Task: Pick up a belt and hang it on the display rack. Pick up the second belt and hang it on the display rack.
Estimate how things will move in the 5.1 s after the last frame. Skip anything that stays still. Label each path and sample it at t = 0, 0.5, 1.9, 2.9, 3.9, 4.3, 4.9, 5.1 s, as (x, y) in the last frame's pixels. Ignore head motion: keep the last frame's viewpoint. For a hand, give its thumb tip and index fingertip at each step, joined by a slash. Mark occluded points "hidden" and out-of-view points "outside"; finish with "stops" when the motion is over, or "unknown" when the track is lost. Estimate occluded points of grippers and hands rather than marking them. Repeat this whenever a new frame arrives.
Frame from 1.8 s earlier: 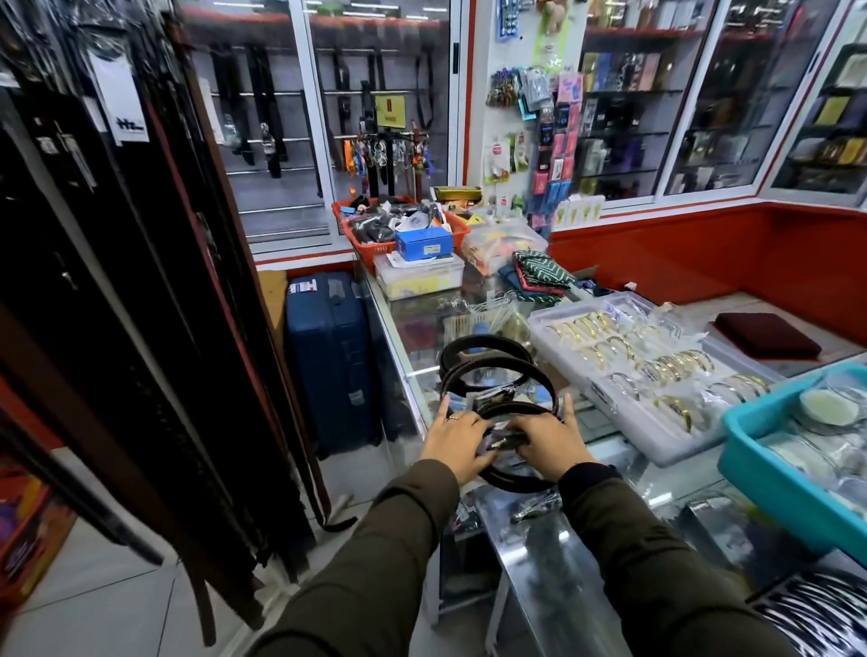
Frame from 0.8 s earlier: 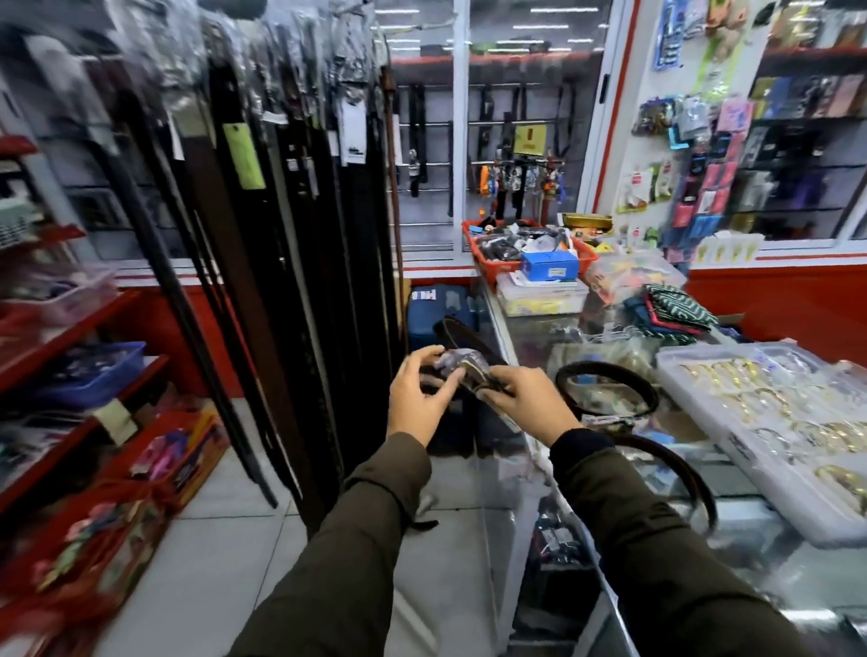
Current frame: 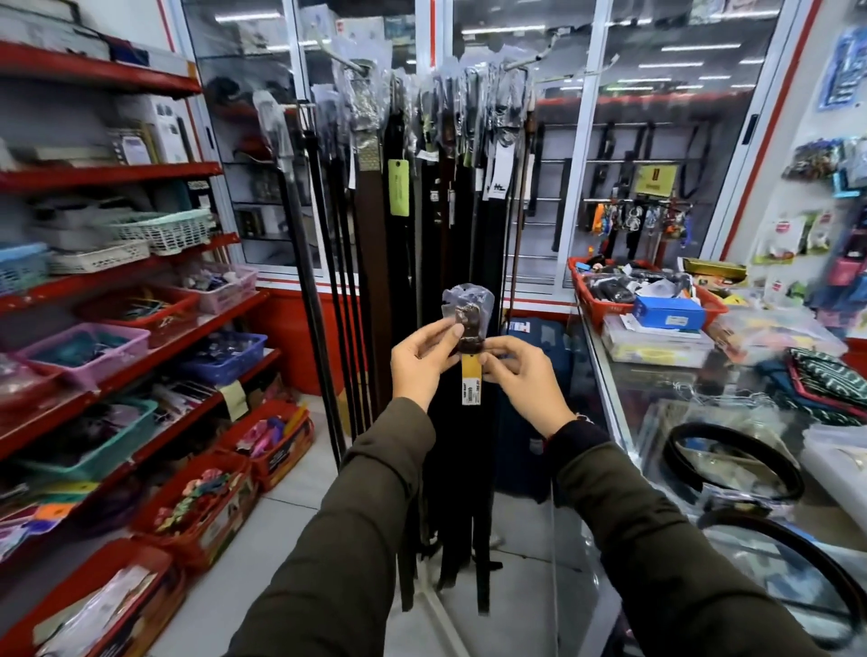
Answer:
black belt with yellow barcode tag: (474, 433) (383, 356) (348, 306) (373, 318) stops
dark brown belt with yellow-white tag: (779, 576) (779, 576) (779, 576) (779, 576) (777, 581) (661, 500) (509, 465) (464, 476)
left hand: (460, 335)/(457, 326) (376, 231)/(376, 220) (334, 126)/(336, 127) (612, 420)/(604, 387) (722, 587)/(734, 578) (637, 473)/(651, 456) (507, 407)/(505, 404) (464, 369)/(462, 366)
right hand: (484, 358)/(477, 348) (400, 225)/(399, 218) (367, 130)/(365, 124) (647, 439)/(665, 400) (776, 636)/(771, 608) (658, 516)/(661, 506) (518, 429)/(519, 425) (483, 404)/(481, 392)

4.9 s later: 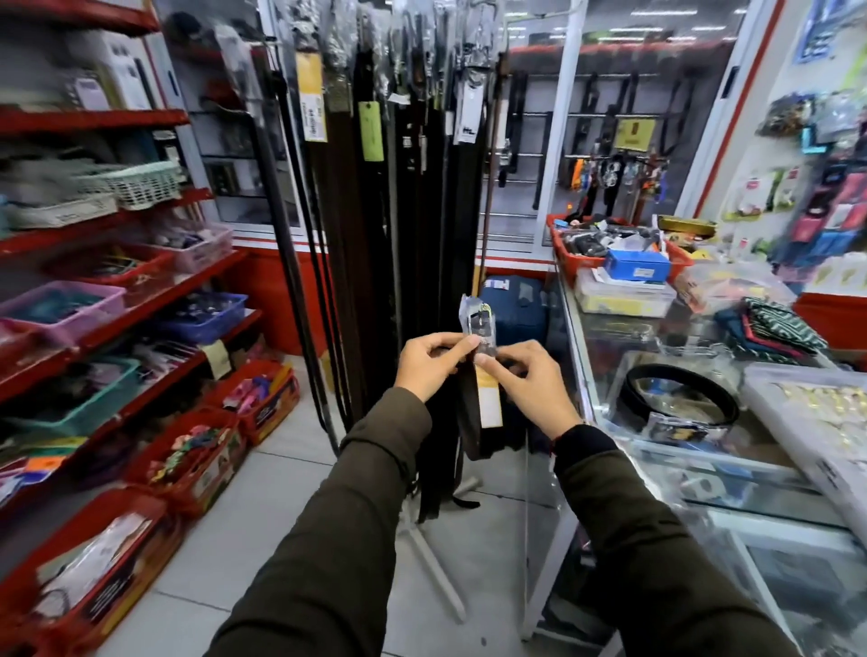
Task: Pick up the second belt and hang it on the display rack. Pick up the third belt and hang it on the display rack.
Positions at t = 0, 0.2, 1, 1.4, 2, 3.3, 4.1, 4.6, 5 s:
dark brown belt with yellow-white tag: (474, 393) (432, 404) (330, 283) (310, 244) (324, 247) (355, 258) stops
black belt with wrapped silver buckle: (677, 401) (677, 401) (677, 401) (677, 401) (677, 401) (677, 401) (679, 406) (630, 377) (553, 356)
left hand: (473, 341)/(472, 340) (432, 306)/(431, 304) (292, 69)/(295, 74) (279, 4)/(285, 15) (296, 57)/(293, 58) (596, 366)/(589, 329) (644, 416)/(647, 409) (605, 346)/(597, 322) (560, 303)/(542, 301)
right hand: (481, 359)/(483, 357) (450, 337)/(449, 327) (318, 82)/(322, 74) (299, 18)/(303, 23) (327, 64)/(324, 62) (638, 386)/(648, 343) (674, 434)/(684, 437) (619, 370)/(624, 381) (566, 318)/(566, 330)

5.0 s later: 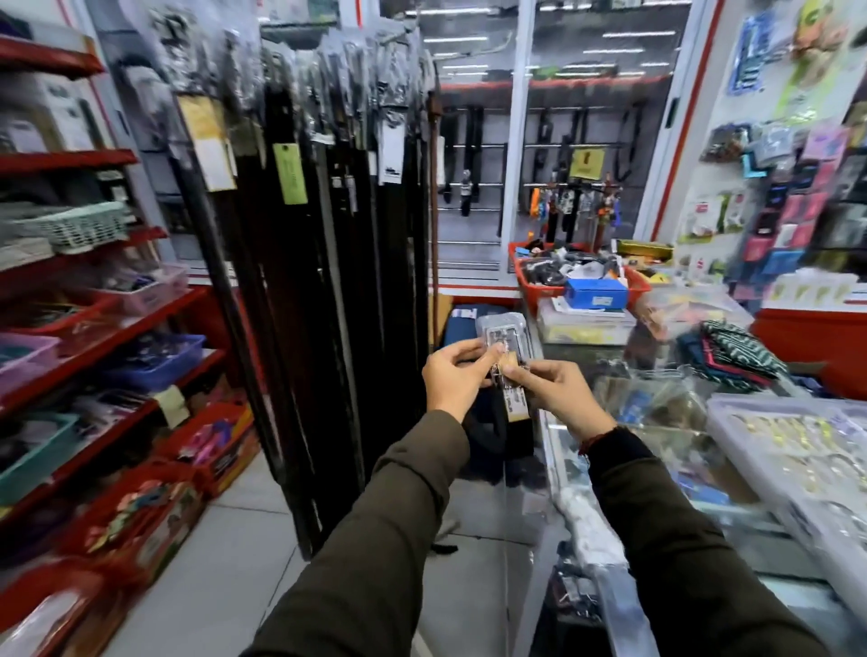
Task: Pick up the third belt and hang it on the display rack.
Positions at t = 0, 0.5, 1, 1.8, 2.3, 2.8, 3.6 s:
black belt with wrapped silver buckle: (499, 406) (428, 419) (412, 325) (431, 285) (414, 292) stops
left hand: (499, 349)/(483, 346) (417, 261)/(410, 257) (398, 162)/(390, 138) (419, 96)/(410, 94) (389, 115)/(392, 106) (393, 154)/(382, 106) (206, 133)/(178, 62)
right hand: (505, 367)/(506, 381) (430, 322)/(433, 304) (424, 157)/(414, 152) (437, 92)/(436, 101) (456, 123)/(455, 108) (411, 150)/(420, 103) (251, 137)/(255, 77)

